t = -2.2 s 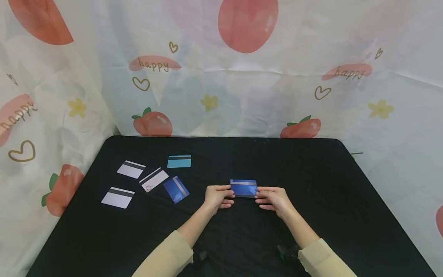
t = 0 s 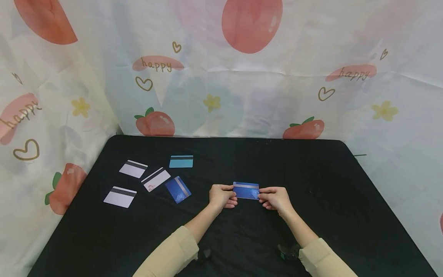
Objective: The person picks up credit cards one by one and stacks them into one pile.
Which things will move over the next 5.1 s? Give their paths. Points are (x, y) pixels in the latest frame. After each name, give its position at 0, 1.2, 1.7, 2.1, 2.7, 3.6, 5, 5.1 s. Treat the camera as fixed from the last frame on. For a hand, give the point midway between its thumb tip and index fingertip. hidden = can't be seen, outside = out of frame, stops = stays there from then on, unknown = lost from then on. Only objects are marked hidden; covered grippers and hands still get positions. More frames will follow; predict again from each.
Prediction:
left hand: (243, 190) (236, 184) (218, 174) (199, 166) (177, 162) (170, 159) stops
right hand: (266, 193) (269, 189) (260, 179) (246, 173) (231, 165) (213, 161) (206, 158) (206, 157)

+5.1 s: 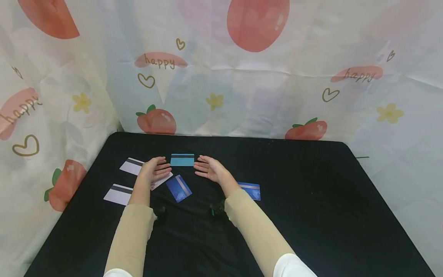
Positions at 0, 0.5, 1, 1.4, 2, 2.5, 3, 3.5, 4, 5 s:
light blue credit card: (183, 160) (182, 161) (182, 161) (183, 161) (186, 160) (190, 159) (198, 161) (206, 164) (216, 167) (238, 178)
left hand: (173, 159) (177, 161) (179, 163) (179, 162) (182, 162) (187, 161) (195, 163) (203, 166) (212, 170) (235, 180)

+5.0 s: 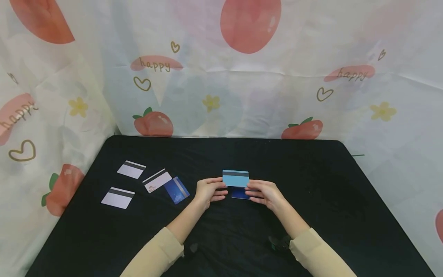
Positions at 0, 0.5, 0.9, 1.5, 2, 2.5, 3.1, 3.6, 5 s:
light blue credit card: (235, 178) (243, 183) (245, 186) (245, 190) stops
left hand: (232, 180) (240, 186) (242, 187) stops
right hand: (256, 182) (263, 187) (265, 190) (265, 193) (264, 194) stops

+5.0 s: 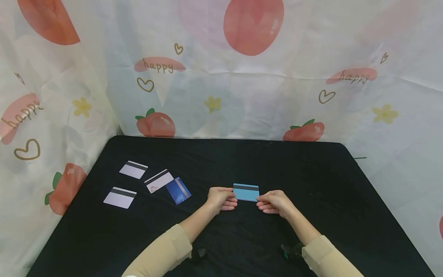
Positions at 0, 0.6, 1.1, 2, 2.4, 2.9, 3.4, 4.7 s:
left hand: (242, 191) (227, 186) (196, 182) (165, 188) (168, 190) (172, 191) (173, 191) (187, 195)
right hand: (266, 198) (264, 186) (245, 182) (209, 180) (201, 179) (197, 181) (198, 181) (201, 189)

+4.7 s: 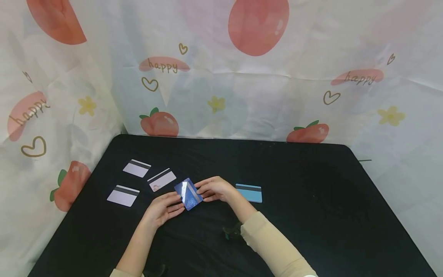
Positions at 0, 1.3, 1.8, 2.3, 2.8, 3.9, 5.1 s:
dark blue credit card: (188, 194) (206, 204) (206, 195) (207, 186) (211, 185) (236, 189) (248, 192)
left hand: (189, 194) (200, 203) (201, 196) (204, 189) (208, 189) (233, 190) (245, 190)
right hand: (204, 188) (217, 195) (218, 182) (230, 181) (232, 187) (257, 192) (268, 195)

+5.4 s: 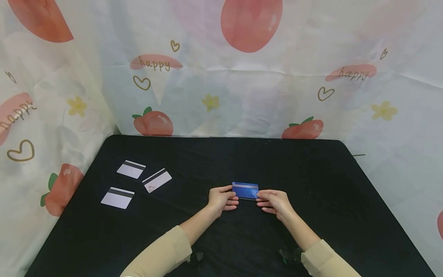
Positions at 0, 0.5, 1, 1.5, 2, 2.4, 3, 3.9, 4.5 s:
left hand: (241, 188) (242, 189) (242, 189) (242, 189) (241, 190) (238, 188) (213, 174) (165, 175) (147, 179)
right hand: (264, 192) (265, 191) (265, 191) (265, 192) (265, 192) (270, 187) (258, 173) (220, 162) (200, 162)

